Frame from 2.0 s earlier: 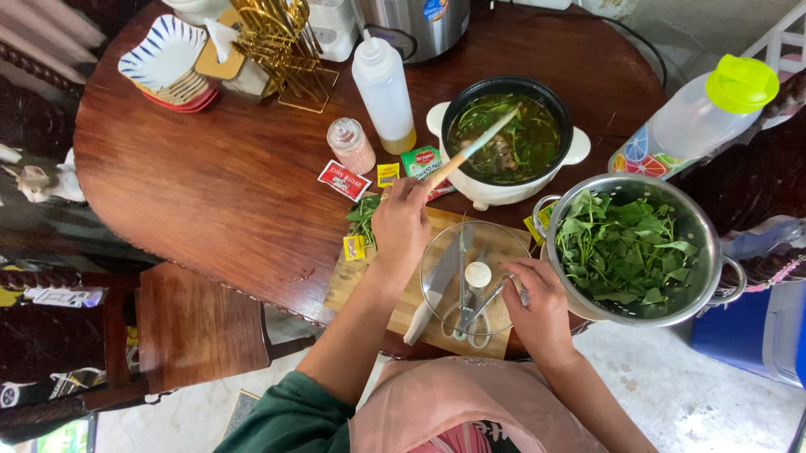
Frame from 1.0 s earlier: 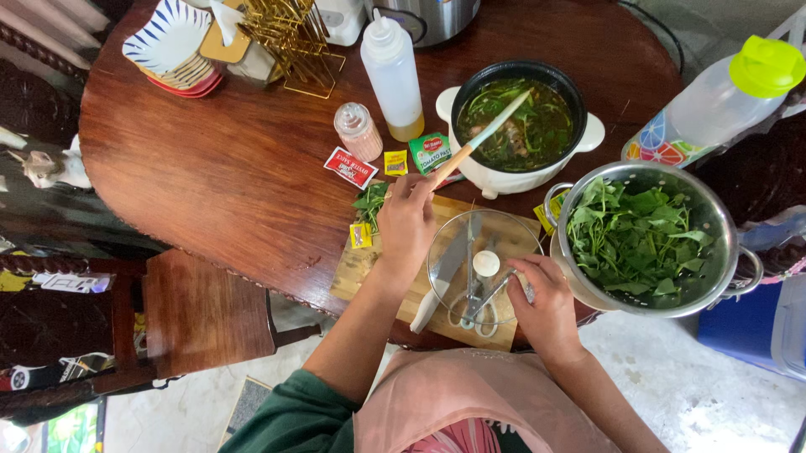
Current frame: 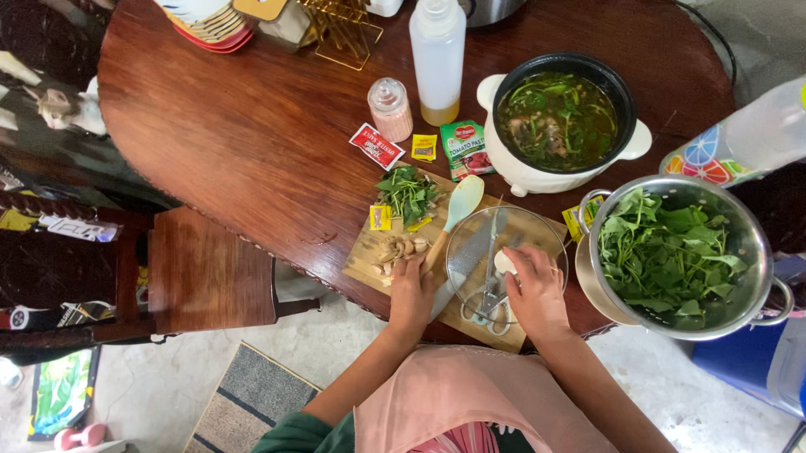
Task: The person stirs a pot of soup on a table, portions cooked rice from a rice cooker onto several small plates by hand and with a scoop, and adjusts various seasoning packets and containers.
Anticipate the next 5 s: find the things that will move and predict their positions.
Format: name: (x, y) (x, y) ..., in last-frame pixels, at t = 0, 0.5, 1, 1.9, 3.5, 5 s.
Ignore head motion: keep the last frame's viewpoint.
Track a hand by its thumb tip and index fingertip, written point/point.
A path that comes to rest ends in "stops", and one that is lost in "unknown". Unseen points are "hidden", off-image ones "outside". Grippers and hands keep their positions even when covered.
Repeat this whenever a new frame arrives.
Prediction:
glass pot lid with white knob: (505, 263) (507, 261) (526, 143) (554, 102) (561, 117) (561, 117)
left hand: (429, 274)/(424, 257) (433, 273)/(426, 262) (424, 274)/(418, 263) (469, 272)/(474, 245) outside (451, 291)/(451, 280)
right hand: (509, 277)/(507, 252) (510, 265)/(511, 248) (537, 141)/(537, 120) (554, 107)/(562, 70) (564, 261)/(566, 241) (492, 280)/(494, 275)

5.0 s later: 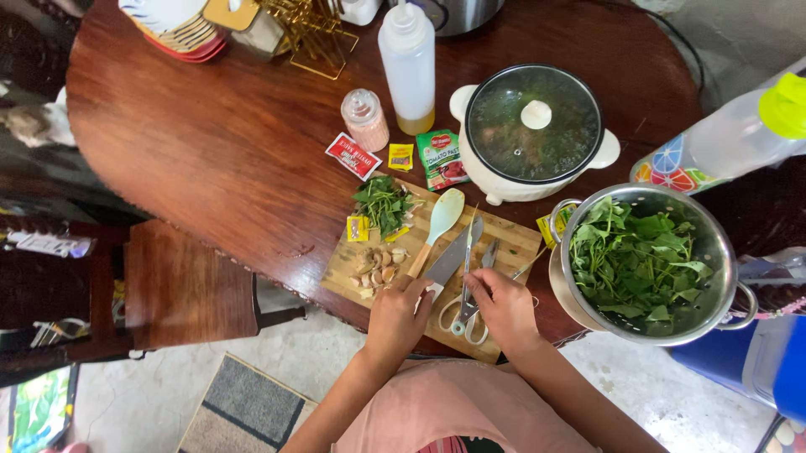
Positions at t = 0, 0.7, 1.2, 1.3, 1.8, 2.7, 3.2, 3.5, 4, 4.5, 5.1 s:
left hand: (429, 294)/(429, 283) (462, 271)/(464, 262) (448, 270)/(450, 261) (438, 268)/(439, 258) (406, 287)/(402, 279) (305, 261)/(292, 247) (258, 265)/(251, 259) (352, 246)/(348, 252) (459, 278)/(451, 279) (420, 280)/(413, 266) (412, 274)/(404, 262)
right hand: (469, 281)/(472, 277) (503, 297)/(506, 289) (494, 282)/(491, 270) (488, 276)/(486, 263) (460, 267)/(454, 256) (446, 271)/(440, 260) (450, 270)/(443, 259) (463, 271)/(458, 259) (498, 284)/(498, 271) (492, 279)/(493, 268) (505, 174)/(505, 156)

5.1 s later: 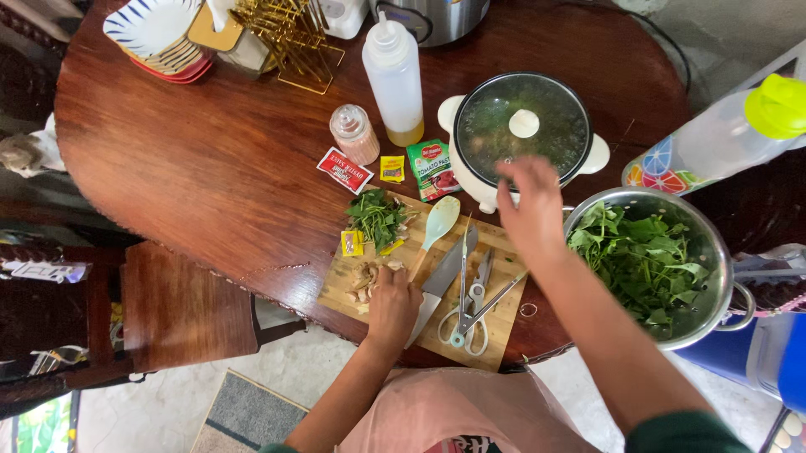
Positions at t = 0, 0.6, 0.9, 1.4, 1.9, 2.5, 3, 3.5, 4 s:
mint silicone spoon with wooden handle: (421, 254) (412, 251) (410, 244) (412, 236) (377, 217) (404, 215) (443, 133) (474, 134) (486, 124)
glass pot lid with white knob: (523, 130) (523, 125) (522, 115) (557, 145) (473, 257) (480, 287) (484, 287) (491, 289) (491, 289)
left hand: (414, 287)/(405, 276) (400, 290)/(392, 272) (400, 286)/(391, 269) (405, 272)/(396, 255) (376, 261)/(364, 245) (395, 258)/(384, 238) (421, 162)/(425, 142) (458, 151)/(464, 143) (473, 132)/(477, 130)
right hand: (503, 186)/(502, 169) (522, 124)/(524, 105) (524, 114)/(525, 94) (562, 146)/(565, 124) (483, 267)/(478, 245) (481, 294)/(477, 275) (479, 297)/(481, 274) (492, 303)/(492, 279) (499, 305)/(498, 284)

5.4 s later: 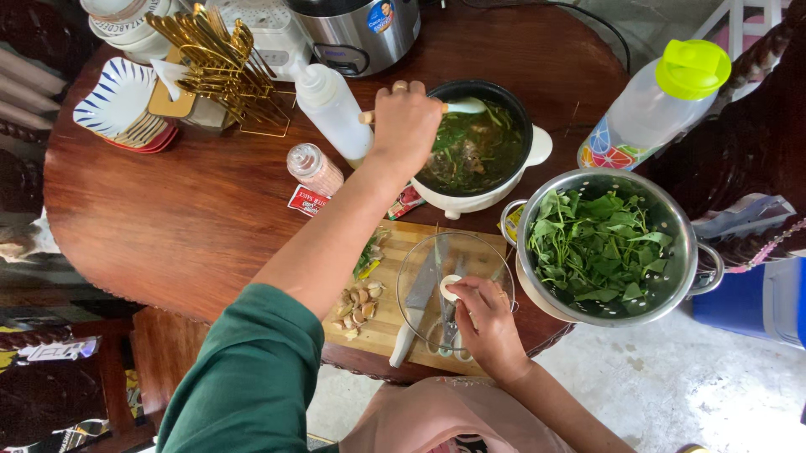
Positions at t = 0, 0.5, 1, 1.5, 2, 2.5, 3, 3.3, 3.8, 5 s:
mint silicone spoon with wooden handle: (435, 109) (399, 141) (417, 165) (398, 149) (414, 139) (450, 143) (454, 109) (429, 95) (409, 96) (438, 98)
left hand: (422, 118)/(424, 118) (380, 144)/(384, 141) (403, 172)/(402, 172) (381, 147)/(384, 146) (396, 140)/(398, 138) (442, 143)/(440, 147) (438, 113)/(440, 114) (413, 95)/(412, 94) (397, 122)/(402, 118) (426, 96)/(425, 87)
right hand: (460, 306)/(452, 289) (447, 306)/(438, 290) (441, 305)/(431, 290) (451, 305)/(440, 289) (452, 303)/(442, 288) (455, 303)/(444, 288) (458, 303)/(449, 288) stops

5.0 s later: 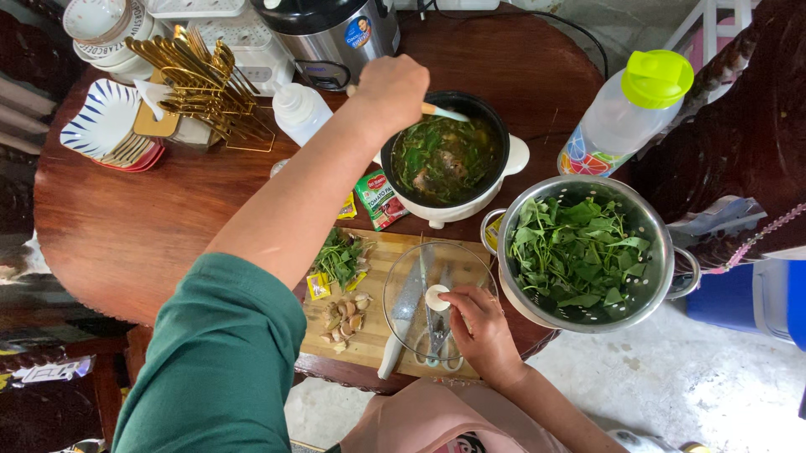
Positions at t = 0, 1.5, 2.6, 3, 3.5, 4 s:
mint silicone spoon with wooden handle: (421, 107) (394, 165) (385, 147) (392, 138) (409, 139) (434, 163)
left hand: (409, 105)/(408, 96) (366, 172)/(370, 168) (362, 154)/(364, 149) (370, 145)/(372, 138) (390, 153)/(394, 143) (413, 168)/(417, 166)

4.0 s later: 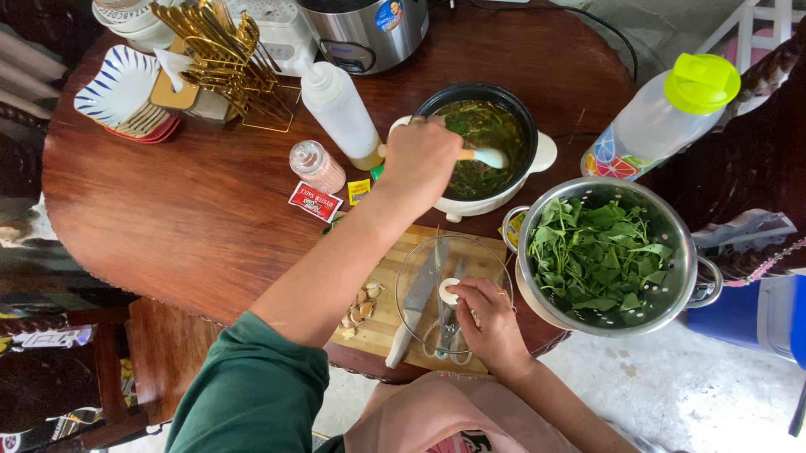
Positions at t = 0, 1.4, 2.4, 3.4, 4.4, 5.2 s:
mint silicone spoon with wooden handle: (458, 154) (399, 145) (422, 157) (422, 157) (409, 138) (399, 116)
left hand: (437, 157)/(441, 156) (373, 153)/(372, 151) (398, 173)/(399, 164) (398, 174)/(401, 162) (379, 165)/(380, 148) (386, 125)/(388, 119)

